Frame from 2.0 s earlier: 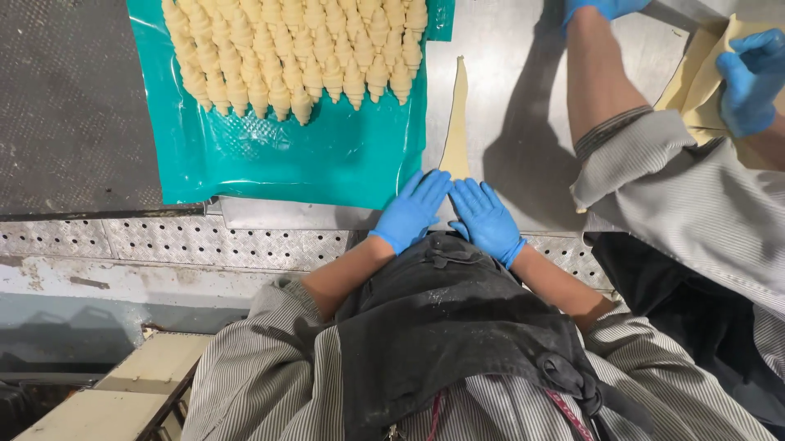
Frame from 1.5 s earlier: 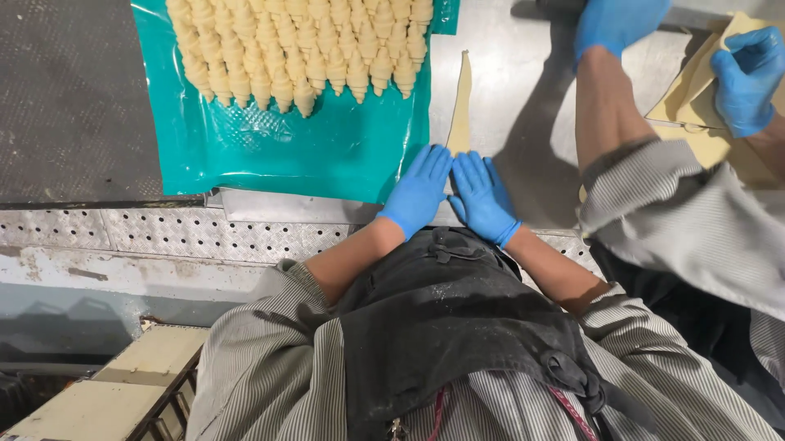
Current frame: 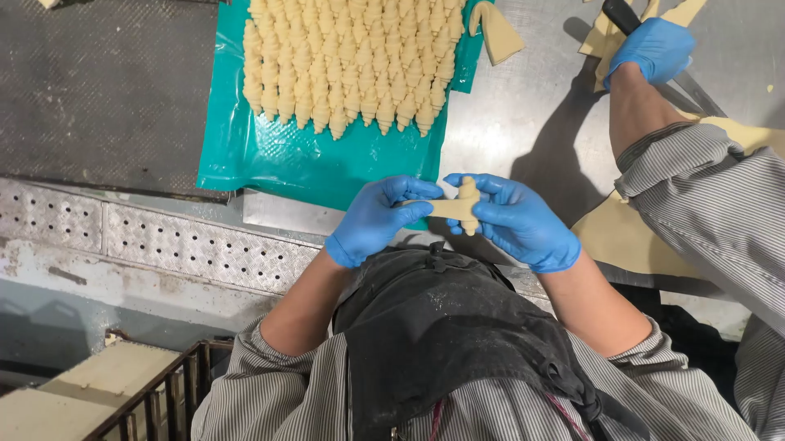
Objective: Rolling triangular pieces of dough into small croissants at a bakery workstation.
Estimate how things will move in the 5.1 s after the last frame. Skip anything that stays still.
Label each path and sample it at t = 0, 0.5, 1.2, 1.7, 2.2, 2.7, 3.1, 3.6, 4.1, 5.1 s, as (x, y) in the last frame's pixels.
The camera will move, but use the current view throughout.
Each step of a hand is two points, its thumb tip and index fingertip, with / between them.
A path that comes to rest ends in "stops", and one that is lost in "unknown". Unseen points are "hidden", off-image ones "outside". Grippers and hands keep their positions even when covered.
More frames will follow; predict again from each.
dough triangle / small croissant: (464, 206) (448, 206) (413, 189) (403, 147) (397, 131) hidden hidden hidden hidden hidden
dough triangle / small croissant: (498, 34) (498, 34) (498, 34) (498, 34) (498, 34) (498, 34) outside (673, 126) (673, 156) (546, 160)
left hand: (429, 208)/(438, 194) (423, 210)/(428, 198) (381, 182)/(387, 168) (368, 130)/(339, 94) (391, 130)/(347, 75) (499, 36)/outside (520, 54)/(524, 40) (509, 155)/(522, 114) (538, 187)/(529, 153) (475, 193)/(474, 179)
right hand: (474, 207)/(453, 184) (453, 215)/(432, 191) (424, 191)/(411, 164) (407, 152)/(407, 139) (408, 145)/(414, 129) (502, 206)/(500, 197) (524, 161)/(520, 157) (536, 161)/(521, 147) (541, 185)/(534, 174) (522, 141)/(503, 136)

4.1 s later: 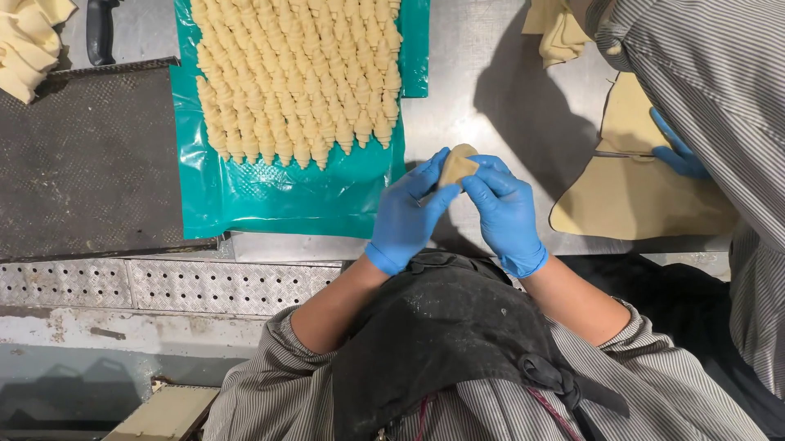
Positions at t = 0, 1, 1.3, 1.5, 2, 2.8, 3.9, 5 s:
dough triangle / small croissant: (457, 167) (432, 171) (430, 198) (422, 172) (423, 165) (428, 163) (413, 175) (339, 197)
left hand: (457, 187)/(447, 155) (428, 197)/(428, 182) (434, 217)/(436, 195) (454, 243)/(459, 200) (431, 225)/(441, 200) (435, 227)/(437, 189) (402, 191)/(387, 162) (338, 208)/(344, 193)
right hand: (470, 182)/(462, 173) (460, 139)/(444, 136) (441, 178)/(437, 176) (432, 152)/(427, 155) (446, 156)/(449, 147) (436, 227)/(443, 193) (420, 177)/(412, 168) (370, 198)/(358, 179)

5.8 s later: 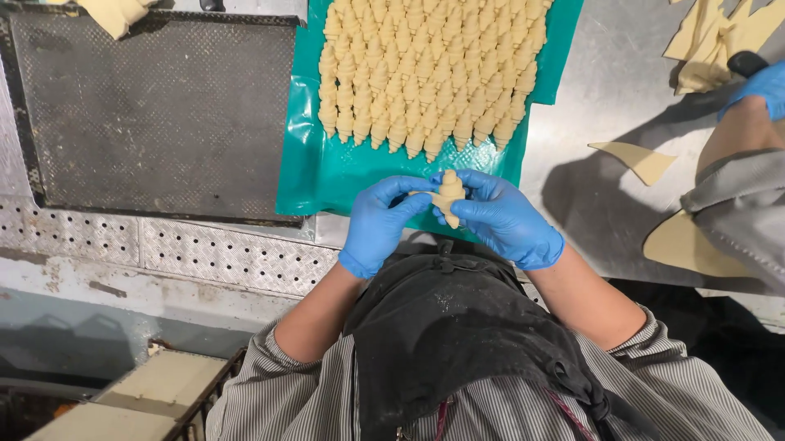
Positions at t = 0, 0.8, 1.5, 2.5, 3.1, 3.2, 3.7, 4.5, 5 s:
dough triangle / small croissant: (449, 198) (468, 150) (470, 148) hidden hidden hidden hidden hidden hidden
dough triangle / small croissant: (640, 160) (640, 160) (640, 160) (659, 152) (637, 146) (609, 166) (567, 186) (549, 175) (548, 175)
left hand: (426, 199)/(430, 186) (417, 136)/(369, 93) (413, 129)/(363, 88) (451, 244)/(459, 197) (539, 193)/(540, 147) (553, 192)/(552, 167) (560, 196)/(564, 191) (529, 248)/(544, 204) (506, 215)/(514, 197)
right hand: (455, 205)/(437, 180) (469, 153)/(479, 146) (492, 167)/(500, 171) (629, 174)/(648, 149) (625, 160)/(627, 156) (600, 163)/(595, 160) (571, 162)/(539, 180) (547, 156)/(535, 155) (538, 213)/(545, 194)

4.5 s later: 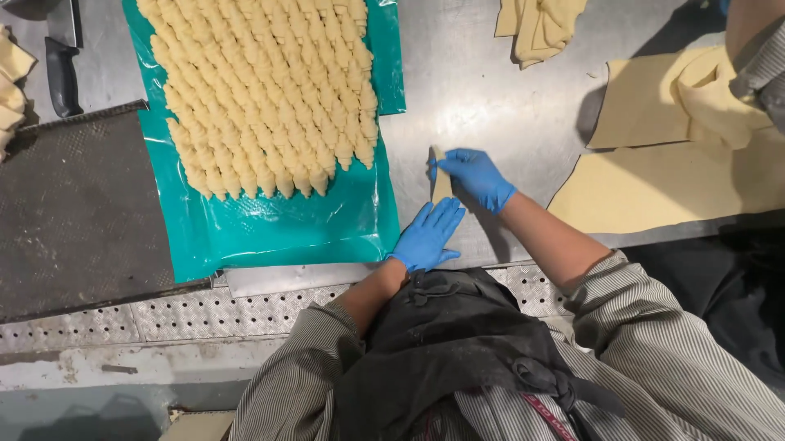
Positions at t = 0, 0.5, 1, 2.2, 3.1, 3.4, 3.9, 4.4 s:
dough triangle / small croissant: (442, 184) (438, 184) (436, 185) (421, 180) (411, 227) (411, 233) (395, 239) (387, 240)
left hand: (459, 253)/(460, 206) (428, 225)/(431, 206) (423, 231)/(436, 209) (382, 206)/(367, 183) (399, 219)/(407, 204) (393, 223)/(397, 209) (398, 225)/(405, 213) (392, 224)/(401, 211)
right hand: (439, 163)/(431, 163) (441, 223)/(444, 203) (439, 251)/(439, 219) (424, 192)/(418, 177) (444, 207)/(423, 191) (441, 213)/(422, 194) (428, 222)/(413, 201) (431, 215)/(416, 194)

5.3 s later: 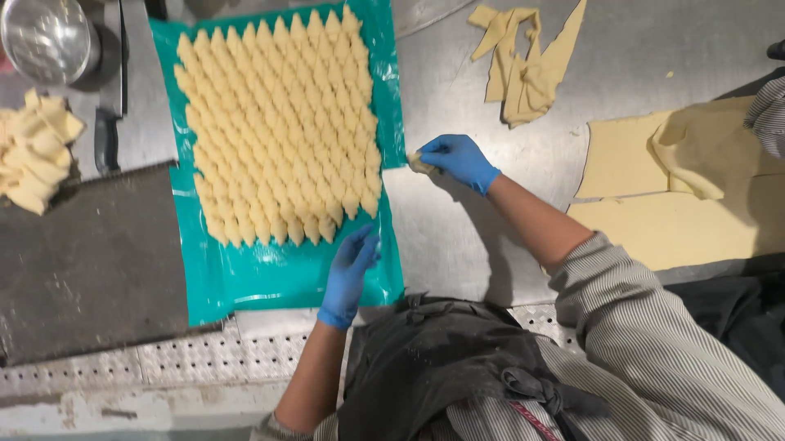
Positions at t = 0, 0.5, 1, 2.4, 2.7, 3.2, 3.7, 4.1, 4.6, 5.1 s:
dough triangle / small croissant: (422, 163) (409, 150) stops
dough triangle / small croissant: hidden hidden hidden (449, 200) (450, 225) (440, 229) (435, 209) (443, 216) (442, 201) (440, 196)
small dough scrap: hidden (478, 25) outside outside outside outside outside outside outside hidden
left hand: (371, 245)/(371, 227) (363, 239)/(366, 228) (371, 237)/(376, 225) (441, 220)/(446, 206) (442, 238)/(450, 223) (417, 244)/(405, 219) (452, 276)/(453, 236) (429, 251)/(435, 239) (436, 259)/(439, 228) (428, 246)/(437, 220)
right hand: (427, 153)/(427, 149) (475, 39)/(493, 17) outside (464, 187)/(453, 186) (454, 192)/(432, 201) (436, 217)/(426, 212) (428, 174)/(421, 173) (442, 259)/(446, 246) (444, 263)/(444, 232) (440, 256)/(442, 225)

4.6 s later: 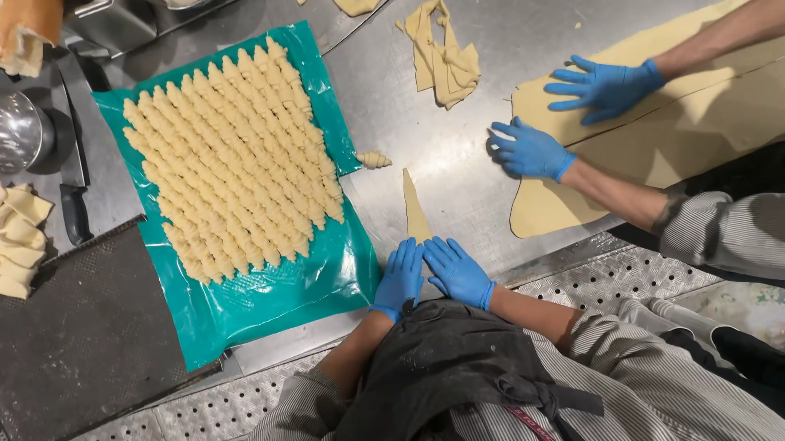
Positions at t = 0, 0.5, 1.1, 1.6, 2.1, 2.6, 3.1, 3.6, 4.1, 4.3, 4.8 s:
dough triangle / small croissant: (374, 159) (374, 159) (374, 159) (374, 159) (374, 159) (374, 159) (374, 159) (374, 159) (374, 159) (379, 170) (348, 235)
dough triangle / small croissant: (416, 218) (413, 213) (403, 214) (400, 266) (398, 282) (399, 281) (386, 286) (335, 266) (324, 243) hidden hidden
left hand: (422, 276)/(419, 244) (413, 264)/(417, 237) (384, 271)/(368, 245) (383, 275)/(386, 260) (369, 290)/(371, 278) (376, 293)/(376, 278) (361, 297)/(365, 283) (316, 266)/(299, 255) (324, 237)/(279, 227) (325, 244)/(280, 233) (335, 239)/(295, 220)
right hand: (431, 278)/(424, 248) (426, 272)/(421, 241) (403, 240)/(398, 229) (412, 253)/(395, 247) (405, 282)/(387, 265) (405, 282)/(389, 268) (395, 288)/(378, 268) (340, 267)/(336, 252) (343, 226)/(342, 217) (372, 184)/(368, 155) (343, 239)/(341, 221)

